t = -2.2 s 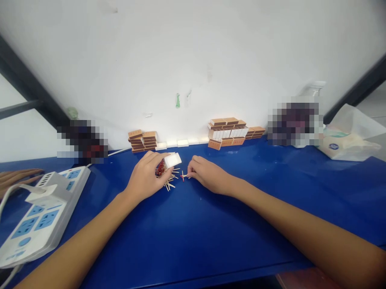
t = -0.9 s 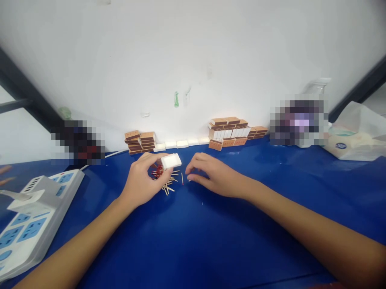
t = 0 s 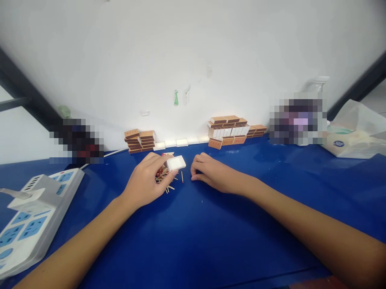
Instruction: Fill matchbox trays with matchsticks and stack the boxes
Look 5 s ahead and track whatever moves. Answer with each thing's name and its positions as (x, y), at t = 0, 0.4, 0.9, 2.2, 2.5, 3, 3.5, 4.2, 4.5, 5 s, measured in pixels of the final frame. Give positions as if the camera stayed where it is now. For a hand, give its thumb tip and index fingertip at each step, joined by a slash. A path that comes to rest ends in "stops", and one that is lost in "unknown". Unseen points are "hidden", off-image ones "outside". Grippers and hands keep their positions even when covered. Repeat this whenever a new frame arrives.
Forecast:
white matchbox tray: (176, 163) (176, 165) (177, 164) (175, 159) (181, 166) (177, 165) (176, 161) (165, 150) (167, 152) (168, 153)
red-tipped matchstick: (182, 177) (182, 177) (182, 177) (186, 180) (187, 162) (182, 168) hidden hidden hidden hidden
small bunch of matchsticks: hidden hidden hidden hidden hidden hidden hidden hidden (173, 177) (183, 176)
left hand: (175, 171)/(176, 157) (174, 173)/(178, 158) (177, 174)/(180, 156) (175, 168)/(174, 155) (180, 176)/(180, 159) (179, 173)/(179, 159) (176, 169)/(176, 157) (165, 156)/(163, 147) (169, 159)/(166, 148) (170, 161)/(167, 150)
right hand: (192, 176)/(195, 179) (195, 164)/(188, 166) (194, 151)/(196, 155) (185, 177)/(187, 178) (189, 161)/(191, 162) (188, 166)/(186, 168) (191, 160)/(187, 163) (178, 174)/(181, 176) (176, 177)/(179, 178) (187, 173)/(191, 175)

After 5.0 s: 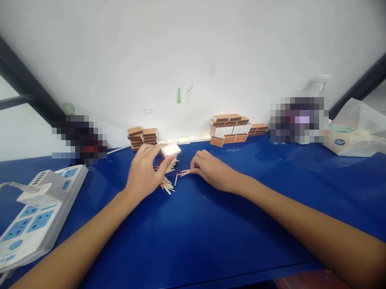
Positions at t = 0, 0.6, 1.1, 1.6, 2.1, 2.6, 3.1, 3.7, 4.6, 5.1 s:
white matchbox tray: (171, 149) (174, 156) (183, 165) (182, 163) (183, 160) (184, 161) (182, 159) (183, 164) (172, 149) (172, 149)
small bunch of matchsticks: (185, 173) (194, 152) (185, 164) (187, 163) (185, 159) (185, 164) (182, 162) (183, 163) hidden hidden
left hand: (172, 157)/(169, 146) (175, 163)/(173, 152) (184, 173)/(186, 160) (183, 169)/(185, 157) (181, 166)/(182, 154) (183, 167)/(183, 155) (182, 165)/(181, 156) (184, 168)/(185, 156) (170, 154)/(169, 144) (171, 155)/(169, 145)
right hand: (189, 170)/(193, 172) (200, 152)/(202, 154) (192, 162)/(193, 165) (191, 163)/(189, 161) (192, 158)/(190, 158) (188, 162)/(188, 163) (191, 159)/(189, 160) (193, 162)/(188, 162) (184, 186)/(180, 180) (179, 190)/(170, 181)

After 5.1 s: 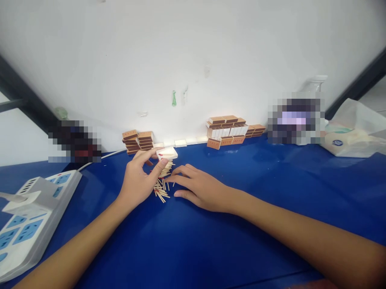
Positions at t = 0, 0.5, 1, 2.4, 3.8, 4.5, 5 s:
white matchbox tray: (167, 153) (167, 153) (166, 152) (169, 154) (171, 157) (181, 165) (179, 166)
small bunch of matchsticks: hidden (169, 193) (171, 193) (179, 199) hidden (201, 148) (182, 168)
left hand: (166, 159)/(165, 148) (166, 159)/(164, 148) (165, 157)/(164, 147) (167, 160)/(166, 149) (170, 162)/(170, 154) (180, 172)/(178, 157) (183, 173)/(180, 159)
right hand: (175, 195)/(165, 185) (170, 199)/(169, 192) (175, 191)/(179, 191) (179, 200)/(178, 201) (188, 169)/(187, 173) (200, 139)/(199, 145) (186, 158)/(185, 160)

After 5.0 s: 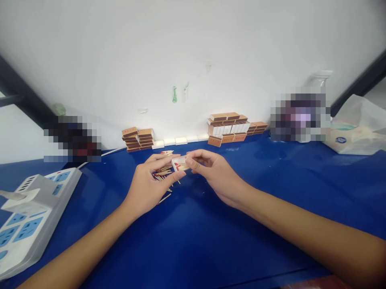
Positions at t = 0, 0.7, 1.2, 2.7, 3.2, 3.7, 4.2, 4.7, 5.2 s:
white matchbox tray: (180, 164) (168, 153) (179, 167) (156, 142) (158, 143) (163, 146) (178, 162) (182, 166) (181, 166)
red-tipped matchstick: (179, 182) (183, 168) (181, 166) hidden hidden hidden hidden hidden hidden
small bunch of matchsticks: hidden hidden hidden hidden (169, 177) (180, 182) (186, 157) (183, 165) (182, 166)
left hand: (183, 171)/(181, 156) (169, 159)/(166, 147) (182, 173)/(182, 158) (157, 148)/(152, 138) (159, 150)/(154, 139) (163, 153)/(159, 142) (177, 170)/(176, 154) (182, 174)/(182, 160) (183, 173)/(182, 159)
right hand: (187, 155)/(185, 157) (186, 166)/(188, 169) (186, 164)/(186, 167) (162, 181)/(173, 179) (170, 179)/(177, 178) (181, 182)/(188, 183) (188, 156)/(192, 156) (185, 162)/(186, 164) (185, 163)/(184, 164)

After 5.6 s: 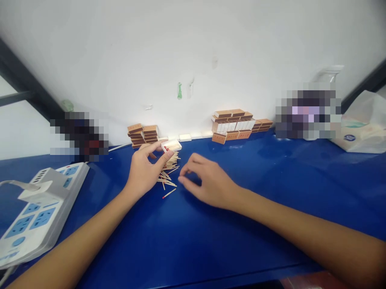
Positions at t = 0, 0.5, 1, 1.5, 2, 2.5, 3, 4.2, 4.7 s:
white matchbox tray: (171, 146) (171, 147) (172, 148) (182, 161) (185, 161) (173, 149) (183, 160) (165, 146) (165, 147)
small bunch of matchsticks: hidden (165, 188) (181, 183) (185, 155) (186, 160) hidden hidden hidden hidden
red-tipped matchstick: hidden hidden hidden (187, 181) (187, 181) (188, 181) (184, 161) hidden hidden
left hand: (171, 152)/(168, 143) (171, 152)/(169, 143) (171, 153)/(168, 141) (183, 168)/(183, 152) (185, 167)/(186, 154) (175, 154)/(174, 149) (185, 168)/(185, 156) (167, 149)/(166, 149) (167, 151)/(167, 147)
right hand: (182, 177)/(181, 176) (166, 189)/(170, 185) (183, 181)/(187, 182) (191, 157)/(192, 158) (191, 158)/(191, 160) (192, 178)/(192, 182) (190, 161)/(189, 163) (142, 222)/(131, 224) (144, 221)/(151, 218)

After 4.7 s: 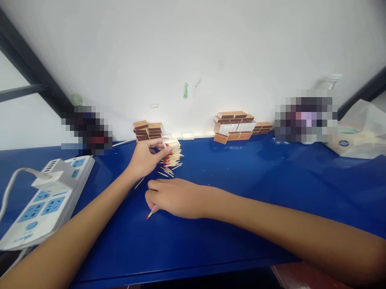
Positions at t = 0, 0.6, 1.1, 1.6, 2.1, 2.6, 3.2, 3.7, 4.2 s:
white matchbox tray: (171, 144) (193, 169) (193, 172) stops
left hand: (174, 148)/(173, 144) (195, 178)/(195, 166) (156, 150)/(149, 154) (149, 145)/(139, 152) (171, 162)/(174, 159) (167, 166)/(168, 166) (191, 180)/(188, 171) (181, 172)/(181, 165) (167, 176)/(169, 172)
right hand: (151, 210)/(157, 209) (198, 164)/(198, 167) (190, 169)/(192, 169) (142, 183)/(143, 182) (194, 155)/(185, 156) (191, 165)/(193, 167) (193, 169)/(192, 170) (193, 167)/(193, 169) (193, 164)/(194, 166)

